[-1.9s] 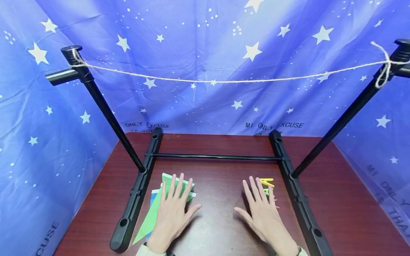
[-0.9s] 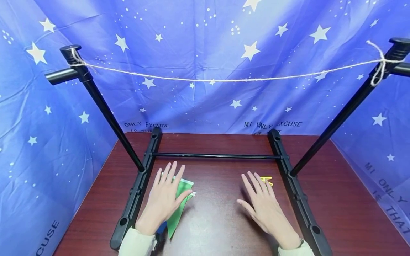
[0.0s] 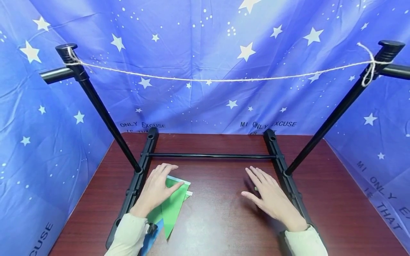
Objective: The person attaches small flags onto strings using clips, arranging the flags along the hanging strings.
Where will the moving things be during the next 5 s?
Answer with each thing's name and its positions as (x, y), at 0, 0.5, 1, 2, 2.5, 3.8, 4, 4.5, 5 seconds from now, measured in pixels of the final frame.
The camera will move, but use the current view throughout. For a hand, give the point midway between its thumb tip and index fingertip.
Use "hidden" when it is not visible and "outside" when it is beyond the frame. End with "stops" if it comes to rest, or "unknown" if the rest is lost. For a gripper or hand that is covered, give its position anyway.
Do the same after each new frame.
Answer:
green triangular flag: (174, 200) (174, 200) (174, 200) (173, 197) (174, 197) (178, 195) (180, 192) (177, 191) (175, 191)
yellow clothespin: (261, 179) (261, 179) (261, 179) (259, 178) (259, 178) (262, 173) (261, 172) (260, 169) (252, 163)
left hand: (183, 176) (180, 176) (179, 175) (176, 180) (174, 181) (174, 180) (174, 180) (173, 177) (170, 174)
right hand: (248, 182) (253, 176) (259, 174) (265, 180) (265, 181) (268, 176) (267, 174) (263, 170) (256, 164)

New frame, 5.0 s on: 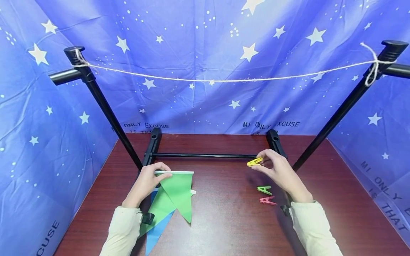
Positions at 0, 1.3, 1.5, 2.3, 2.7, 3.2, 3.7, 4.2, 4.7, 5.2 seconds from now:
green triangular flag: (179, 189) (174, 170) (173, 168) (171, 157) (171, 152) (171, 147) (171, 140) (169, 131) (168, 122) (166, 115)
yellow clothespin: (255, 162) (236, 149) (233, 148) (220, 136) (212, 131) (205, 125) (196, 114) (187, 103) (180, 92) (173, 86)
left hand: (173, 174) (167, 158) (165, 156) (162, 146) (160, 140) (160, 134) (157, 126) (153, 117) (151, 107) (147, 98)
right hand: (259, 164) (239, 152) (236, 150) (224, 139) (215, 134) (207, 128) (199, 118) (187, 107) (180, 92) (172, 81)

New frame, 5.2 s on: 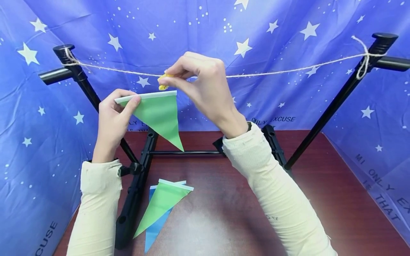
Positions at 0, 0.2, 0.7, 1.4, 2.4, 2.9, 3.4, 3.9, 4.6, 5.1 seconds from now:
green triangular flag: (160, 113) (160, 110) (158, 105) (157, 101) stops
yellow clothespin: (165, 83) (162, 80) (156, 72) (152, 74) (152, 77) (151, 78) stops
left hand: (141, 96) (141, 93) (139, 88) (137, 81) (134, 78) (133, 78) (128, 80) (129, 91) (136, 109) (143, 124)
right hand: (164, 78) (161, 74) (155, 64) (150, 67) (147, 72) (147, 72) (147, 66) (149, 73) (167, 97) (181, 110)

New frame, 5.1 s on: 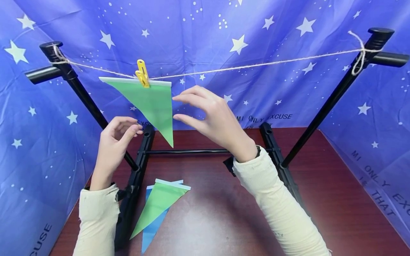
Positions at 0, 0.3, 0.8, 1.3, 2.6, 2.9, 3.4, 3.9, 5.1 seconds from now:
left hand: (138, 124) (140, 131) (141, 143) (148, 153) (155, 168) (158, 170) (161, 173) (163, 176) (166, 183)
right hand: (176, 109) (181, 116) (193, 129) (207, 142) (242, 161) (248, 166) (255, 173) (258, 177) (262, 183)

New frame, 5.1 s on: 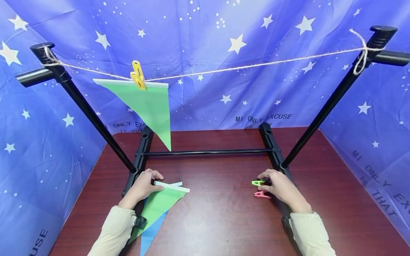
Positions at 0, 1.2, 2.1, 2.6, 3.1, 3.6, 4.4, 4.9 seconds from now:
green triangular flag: (158, 203) (158, 204) (158, 200) (160, 196) (167, 190) (174, 185) (190, 171) (195, 163)
green clothespin: (258, 183) (258, 180) (257, 172) (253, 173) (252, 169) (255, 165) (252, 148) (250, 138)
left hand: (165, 186) (164, 188) (164, 186) (165, 182) (169, 177) (176, 173) (190, 164) (195, 155)
right hand: (262, 184) (261, 183) (259, 174) (258, 175) (256, 171) (258, 165) (256, 149) (254, 139)

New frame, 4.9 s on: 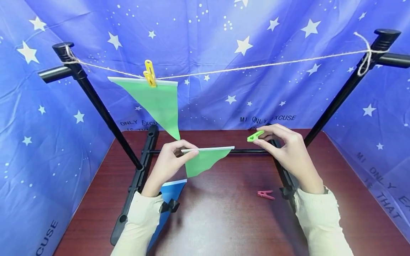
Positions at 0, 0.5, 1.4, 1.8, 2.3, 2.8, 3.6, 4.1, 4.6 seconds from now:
green triangular flag: (202, 159) (205, 149) (210, 135) (211, 126) (214, 116) (215, 106) (215, 101) stops
green clothespin: (255, 136) (252, 124) (252, 103) (249, 93) (243, 81) (233, 73) (227, 71) (227, 76) (226, 76)
left hand: (200, 152) (203, 141) (208, 124) (209, 115) (211, 103) (211, 94) (211, 85) (212, 83) (212, 81)
right hand: (259, 138) (255, 125) (257, 102) (255, 91) (249, 77) (239, 69) (231, 65) (230, 72) (227, 75)

